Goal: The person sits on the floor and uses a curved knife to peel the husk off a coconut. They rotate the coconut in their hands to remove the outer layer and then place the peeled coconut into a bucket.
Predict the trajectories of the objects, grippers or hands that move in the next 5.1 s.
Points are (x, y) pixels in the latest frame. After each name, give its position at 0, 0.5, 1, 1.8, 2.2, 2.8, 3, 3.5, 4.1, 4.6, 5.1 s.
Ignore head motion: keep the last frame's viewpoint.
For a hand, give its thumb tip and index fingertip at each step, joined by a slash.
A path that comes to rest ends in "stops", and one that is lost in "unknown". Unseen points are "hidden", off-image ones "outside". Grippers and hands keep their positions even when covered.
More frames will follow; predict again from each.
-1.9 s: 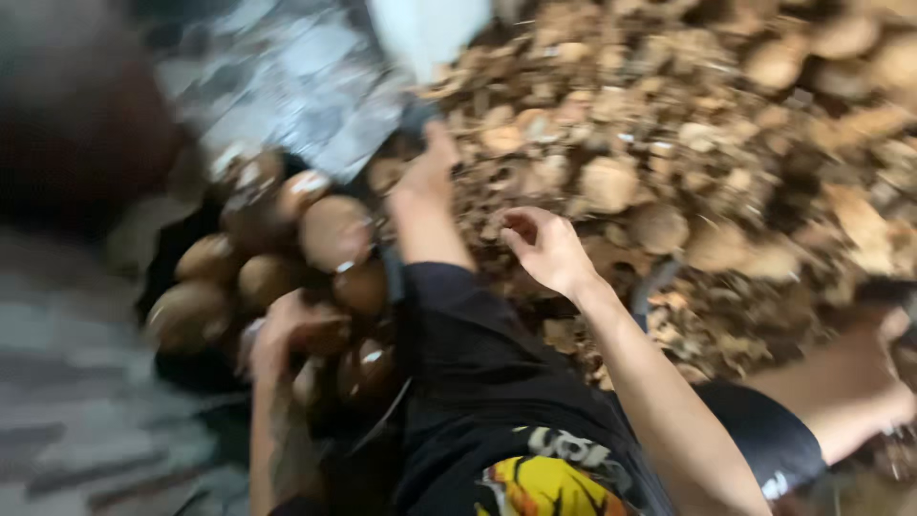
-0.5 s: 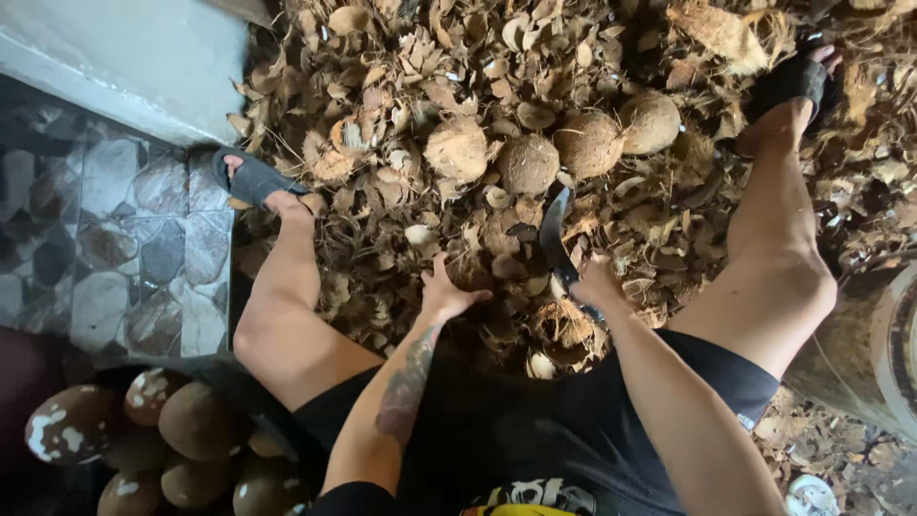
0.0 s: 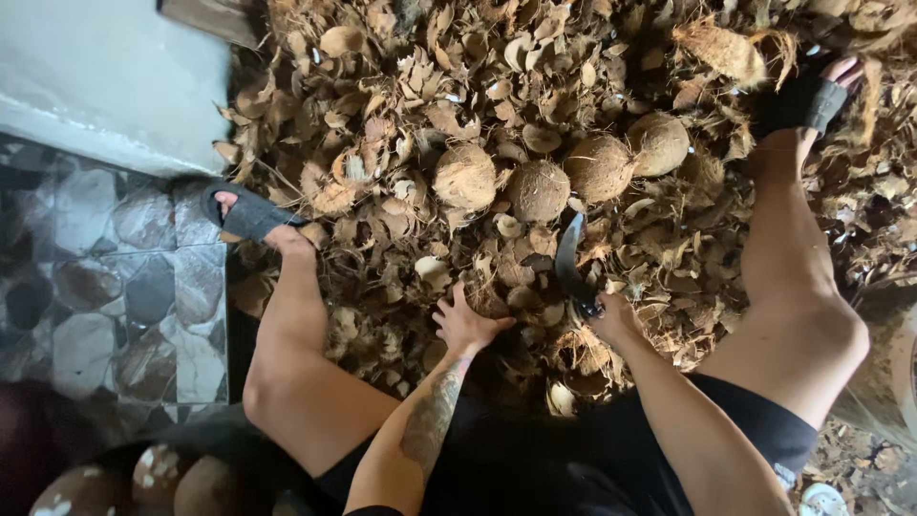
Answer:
curved knife: (570, 269) (573, 274) (570, 278) (577, 327) (562, 353) (605, 319) (615, 322) (630, 331) (733, 320) (626, 301) (600, 312)
brown coconut: (486, 302) (486, 304) (487, 303) (493, 330) (479, 321) (505, 342) (512, 346) (514, 332) (495, 324) (472, 330) (491, 336)
left hand: (515, 325)/(461, 290) (519, 324)/(465, 294) (521, 321)/(460, 292) (462, 306)/(485, 297) (439, 309)/(470, 300) (470, 320)/(492, 310) (488, 311)/(511, 311) (490, 315)/(509, 307) (451, 323)/(485, 304) (424, 330)/(471, 297) (471, 311)/(495, 303)
right hand: (589, 324)/(594, 310) (592, 330)/(594, 317) (568, 329)/(584, 310) (574, 371)/(572, 363) (562, 395)/(575, 408) (544, 342)/(561, 337) (547, 343)/(561, 339) (573, 321)/(581, 332) (675, 286)/(687, 304) (567, 322)/(577, 300) (534, 348)/(551, 352)

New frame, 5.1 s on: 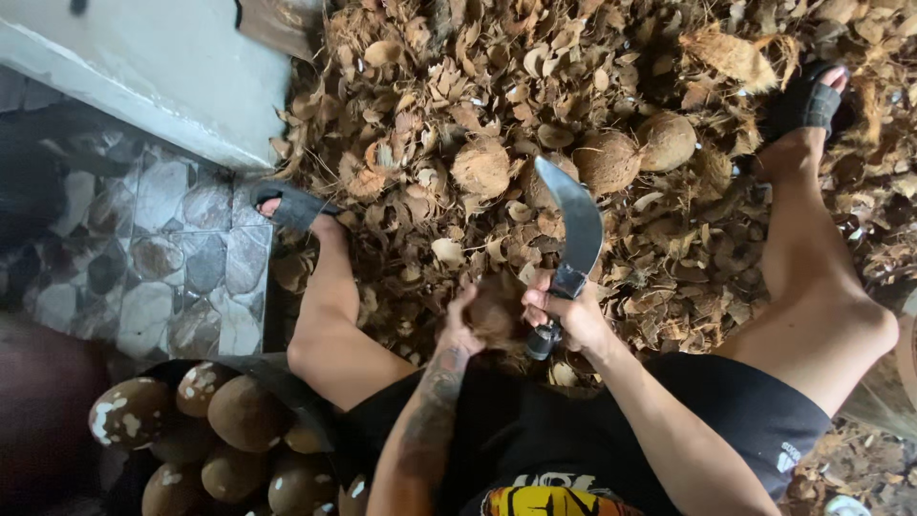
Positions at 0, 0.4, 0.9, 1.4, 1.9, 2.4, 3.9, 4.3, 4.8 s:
curved knife: (576, 251) (628, 267) (576, 304) (541, 329) (529, 334) (524, 334) (549, 303) (575, 327) (529, 316)
brown coconut: (496, 308) (497, 306) (490, 298) (482, 298) (479, 290) stops
left hand: (477, 281)/(502, 280) (459, 273)/(490, 266) (462, 278)/(478, 276) (455, 273)/(471, 269) (446, 273)/(477, 274) (449, 268)/(475, 274) (451, 276)/(476, 275) (437, 275)/(472, 270) (442, 276)/(468, 266)
right hand: (526, 301)/(541, 305) (593, 264)/(601, 286) (538, 341)/(552, 348) (560, 393)/(567, 394) (551, 392)/(560, 399) (549, 387)/(558, 389) (543, 359)/(551, 366) (539, 400)/(557, 404) (549, 389)/(558, 394)

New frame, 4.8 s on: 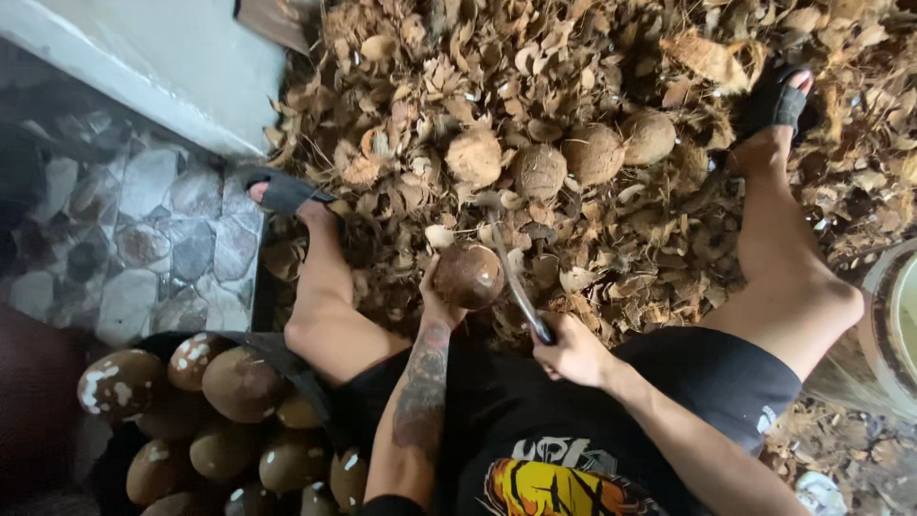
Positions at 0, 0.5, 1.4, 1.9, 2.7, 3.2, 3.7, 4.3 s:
curved knife: (520, 294) (545, 298) (603, 308) (584, 288) (534, 322) (528, 303) (602, 288) (615, 317)
left hand: (435, 260)/(460, 252) (403, 263)/(431, 246) (430, 259)/(456, 253) (421, 261)/(447, 253) (424, 257)/(449, 250) (423, 260)/(447, 250) (432, 258)/(456, 254) (442, 264)/(459, 256)
right hand: (538, 363)/(547, 368) (550, 350)/(561, 371) (540, 355)/(538, 345) (538, 359)/(538, 365) (531, 359)/(546, 388) (532, 355)/(541, 363) (532, 345)/(538, 362) (543, 352)/(534, 355)

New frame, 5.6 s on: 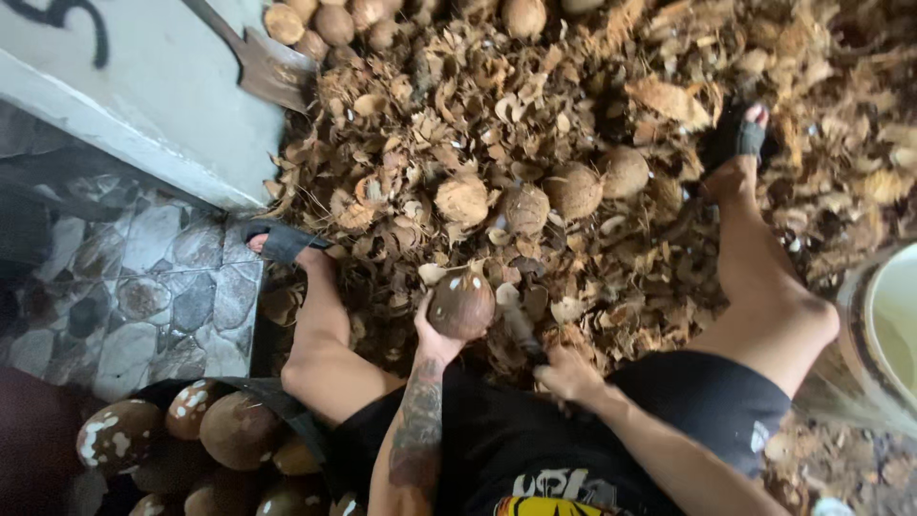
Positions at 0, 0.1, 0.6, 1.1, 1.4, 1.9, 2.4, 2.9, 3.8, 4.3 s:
curved knife: (523, 333) (540, 329) (525, 339) (516, 347) (523, 301) (542, 316) (531, 342) (510, 335) (555, 331) (550, 308)
left hand: (431, 296)/(462, 290) (424, 301)/(463, 286) (434, 289)/(453, 285) (435, 294)/(456, 293) (418, 285)/(430, 321) (412, 297)/(445, 288) (427, 295)/(455, 288) (422, 293)/(439, 287) (420, 301)/(447, 296) (411, 292)/(437, 290)
right hand: (542, 376)/(546, 389) (556, 381)/(562, 398) (531, 384)/(538, 389) (534, 384)/(540, 382) (537, 368)/(550, 381) (546, 376)/(562, 357) (534, 388)/(545, 404) (521, 394)/(539, 388) (542, 389)/(538, 382) (552, 371)/(555, 372)

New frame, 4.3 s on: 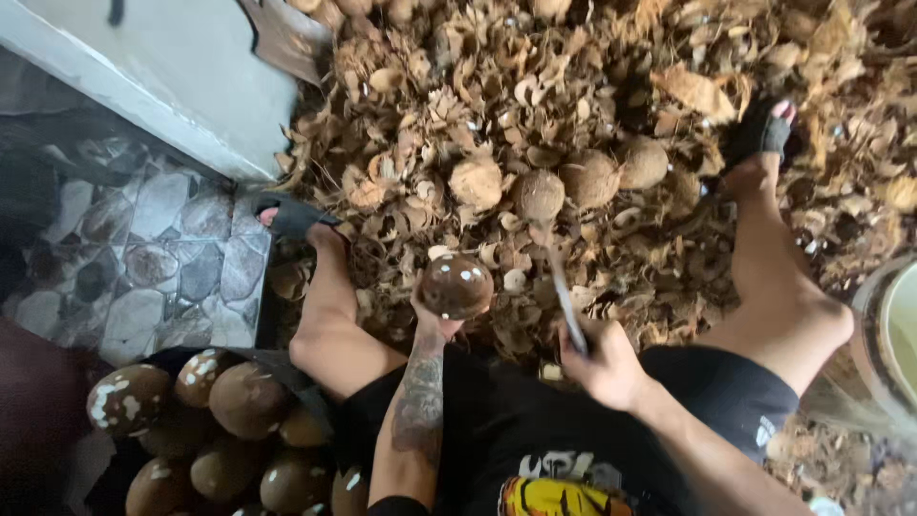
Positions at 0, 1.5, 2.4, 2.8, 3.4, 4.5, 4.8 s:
curved knife: (565, 298) (543, 287) (603, 285) (540, 290) (519, 305) (586, 302) (529, 310)
brown coconut: (456, 287) (479, 283) (469, 289) (457, 278) (474, 282) (462, 292) (462, 291)
left hand: (423, 276)/(447, 276) (427, 282)/(488, 262) (447, 273)/(458, 276) (421, 275)/(445, 269) (448, 271)/(476, 267) (435, 280)/(459, 290) (426, 278)/(459, 275)
right hand: (563, 361)/(566, 362) (543, 350)/(550, 347) (541, 327)/(546, 341) (544, 362)/(563, 360) (543, 369)/(558, 377) (544, 360)/(545, 351) (537, 360)/(544, 350)

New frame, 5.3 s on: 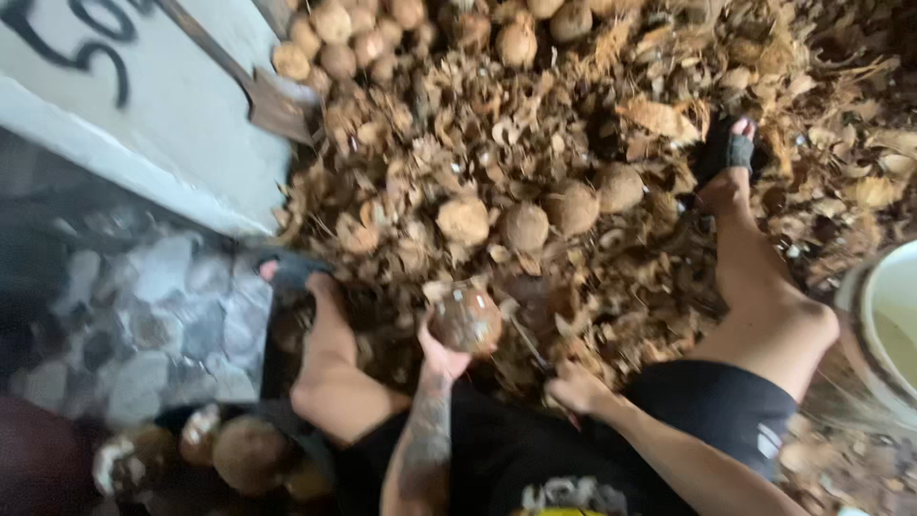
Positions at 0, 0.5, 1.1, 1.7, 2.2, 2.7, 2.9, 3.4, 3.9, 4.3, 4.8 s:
curved knife: (533, 348) (519, 353) (526, 329) (531, 343) (514, 347) (600, 363) (518, 343) (536, 311) (574, 387) (598, 348) (581, 321)
left hand: (435, 306)/(458, 308) (450, 309)/(460, 315) (430, 318)/(461, 307) (441, 309)/(455, 311) (432, 308)/(454, 301) (448, 312)/(476, 314) (456, 313)/(465, 307) (423, 320)/(459, 301) (423, 314)/(446, 306) (447, 315)/(466, 315) (448, 319)/(468, 322)
right hand: (540, 407)/(552, 405) (527, 393)/(538, 393) (513, 368)/(520, 365) (535, 392)/(554, 406) (540, 404)/(551, 416) (543, 383)/(549, 394) (540, 396)/(552, 409) (525, 385)/(534, 377) (554, 387)/(563, 397) (547, 395)/(543, 391) (547, 390)/(555, 397)

